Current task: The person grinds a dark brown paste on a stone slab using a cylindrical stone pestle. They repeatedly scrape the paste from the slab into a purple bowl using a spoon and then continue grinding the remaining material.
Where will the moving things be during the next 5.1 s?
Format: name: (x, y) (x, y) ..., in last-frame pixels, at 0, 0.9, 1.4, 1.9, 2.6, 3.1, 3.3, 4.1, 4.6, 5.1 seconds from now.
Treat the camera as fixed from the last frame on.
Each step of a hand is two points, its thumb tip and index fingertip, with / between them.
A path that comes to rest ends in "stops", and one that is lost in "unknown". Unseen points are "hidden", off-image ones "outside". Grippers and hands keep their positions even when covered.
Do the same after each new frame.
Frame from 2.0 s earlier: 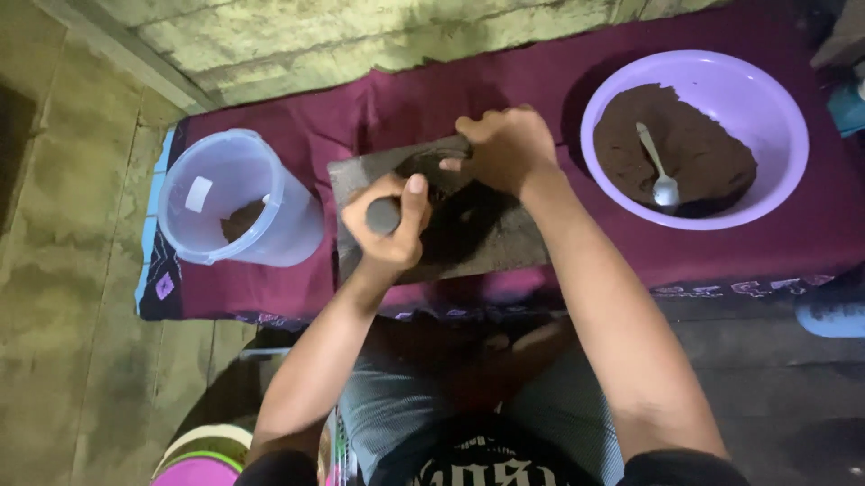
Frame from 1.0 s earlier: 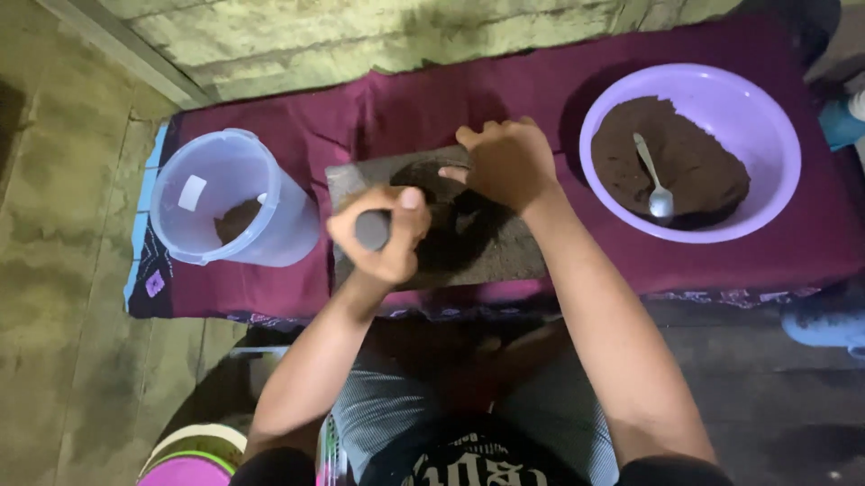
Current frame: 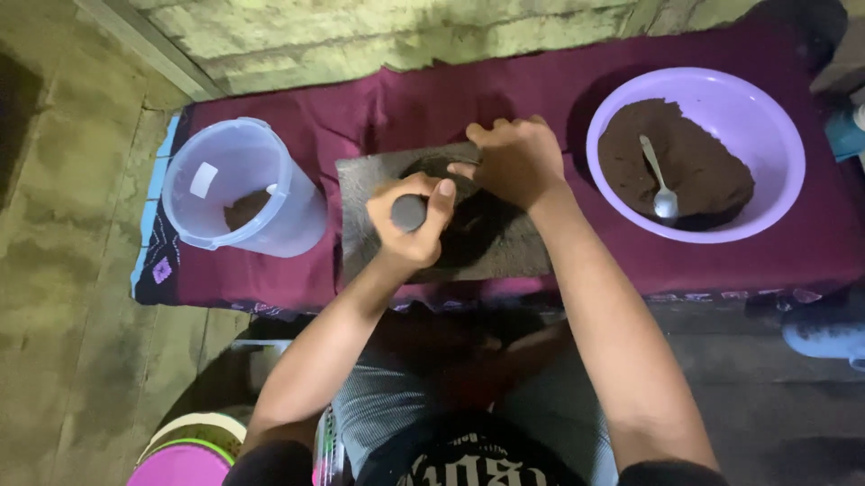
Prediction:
cylindrical stone pestle: (415, 215) (415, 209) (411, 218) (399, 206) (386, 180) (396, 142) (404, 145) (401, 131) (400, 137) (395, 141)
left hand: (448, 176)/(440, 222) (446, 174)/(433, 221) (440, 188)/(426, 234) (424, 172)/(416, 220) (416, 130)/(406, 187) (420, 134)/(395, 146) (421, 139)/(385, 166) (419, 144)/(385, 172) (421, 143)/(385, 170) (422, 156)/(382, 177)
right hand: (457, 172)/(479, 141) (452, 172)/(475, 136) (452, 169)/(480, 145) (453, 171)/(479, 141) (462, 168)/(478, 138) (465, 137)/(479, 132) (463, 134)/(471, 128) (375, 263)/(391, 230) (420, 234)/(431, 229) (461, 173)/(463, 113)

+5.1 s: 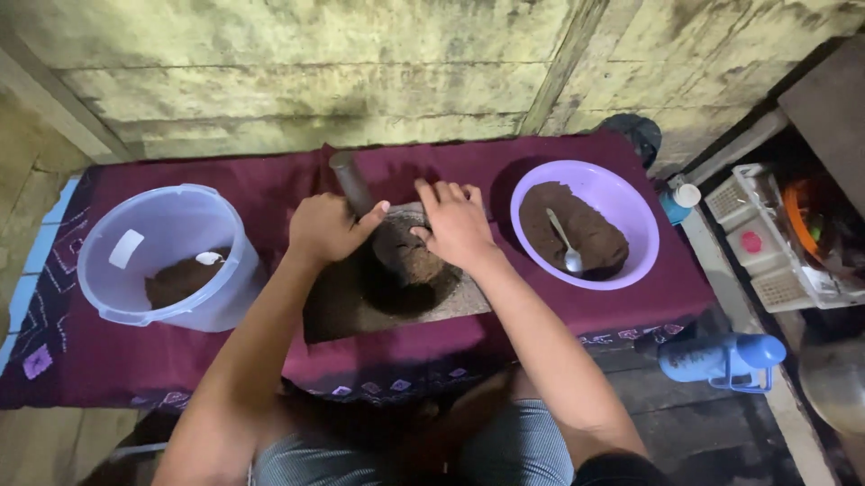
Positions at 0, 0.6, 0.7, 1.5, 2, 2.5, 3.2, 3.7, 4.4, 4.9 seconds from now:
cylindrical stone pestle: (362, 203) (366, 210) (366, 210) (380, 247) (404, 262) (400, 271) (406, 256) (438, 259) (425, 264) (383, 255)
left hand: (391, 215)/(345, 235) (392, 219)/(346, 237) (390, 206)/(375, 205) (405, 208)/(406, 253) (435, 224)/(431, 271) (436, 237)/(427, 282) (431, 229)/(429, 252) (466, 233)/(455, 257) (451, 239)/(441, 266) (406, 228)/(399, 273)
right hand: (417, 232)/(419, 181) (414, 231)/(428, 209) stops

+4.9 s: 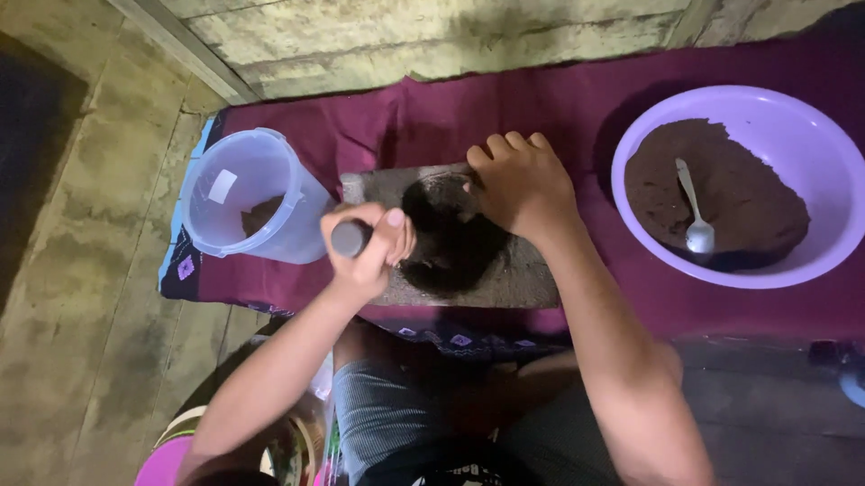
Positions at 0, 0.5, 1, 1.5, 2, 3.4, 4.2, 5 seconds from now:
cylindrical stone pestle: (370, 239) (426, 227) (349, 279) (394, 256) (381, 261) (398, 271) (373, 284) (380, 258)
left hand: (401, 208)/(392, 260) (468, 205)/(448, 234) (382, 243)/(376, 300) (429, 225)/(406, 269) (419, 235)/(397, 280) (425, 236)/(418, 282) (397, 249)/(398, 300) (406, 219)/(399, 272)

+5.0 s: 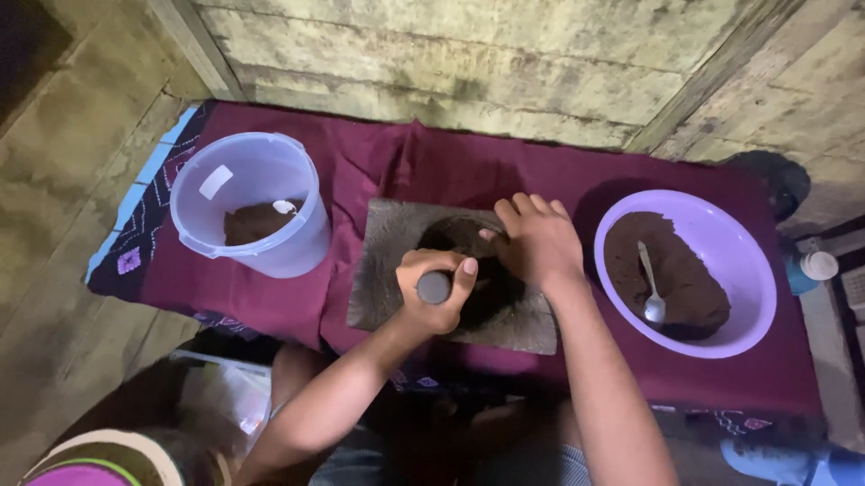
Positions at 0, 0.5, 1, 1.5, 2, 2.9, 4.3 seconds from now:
cylindrical stone pestle: (437, 283) (425, 300) (435, 305) (441, 295) (448, 289) (446, 279) (420, 269)
left hand: (473, 252)/(450, 299) (464, 273)/(442, 319) (470, 280)/(449, 325) (483, 270)/(450, 315) (485, 263)/(458, 307) (482, 251)/(457, 293) (453, 240)/(433, 282)

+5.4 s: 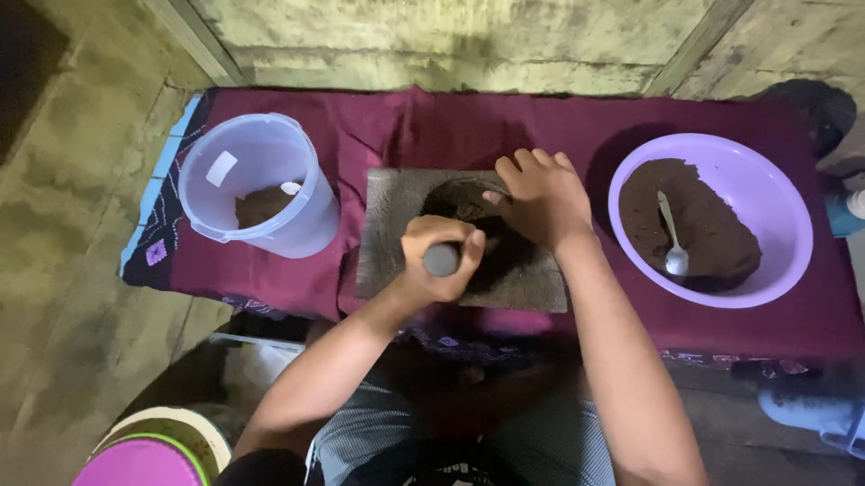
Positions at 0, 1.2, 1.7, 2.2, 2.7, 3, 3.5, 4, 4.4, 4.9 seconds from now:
cylindrical stone pestle: (443, 257) (422, 236) (439, 238) (483, 218) (456, 170) (458, 164) (466, 188) (496, 230) (505, 277) (486, 268)
left hand: (479, 227)/(463, 269) (464, 199)/(444, 242) (480, 211)/(468, 241) (526, 199)/(494, 223) (484, 155)/(455, 155) (468, 165)/(445, 134) (476, 188)/(474, 158) (466, 193)/(456, 164) (468, 192)/(449, 173) (468, 192)/(449, 174)
right hand: (490, 197)/(508, 173) (494, 199)/(505, 182) (491, 197)/(504, 177) (500, 198)/(504, 184) (492, 192)/(504, 172) (490, 181)/(496, 170) (468, 139)/(470, 89) (568, 194)/(515, 214) (594, 289)/(540, 293) (562, 272)/(518, 281)

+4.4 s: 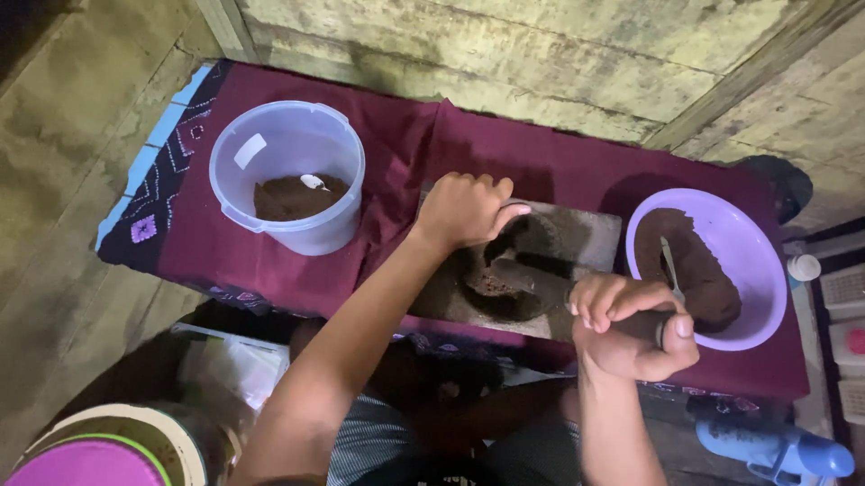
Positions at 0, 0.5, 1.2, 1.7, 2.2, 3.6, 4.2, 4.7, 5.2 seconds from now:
cylindrical stone pestle: (584, 301) (562, 290) (576, 300) (571, 301) (544, 269) (557, 276) (570, 275) (558, 288) (541, 285)
left hand: (520, 212)/(500, 191) (521, 212)/(500, 191) (521, 209)/(498, 191) (526, 203)/(492, 194) (518, 203)/(496, 188) (516, 192)/(498, 184) (515, 196)/(497, 185) (516, 195)/(496, 184) (517, 188)/(491, 190)
right hand: (683, 322)/(619, 320) (646, 303)/(594, 306) (664, 334)/(603, 327) (660, 337)/(599, 326) (614, 275)/(568, 280) (629, 285)/(584, 286) (658, 302)/(605, 295) (645, 319)/(592, 307) (609, 299)/(568, 303)

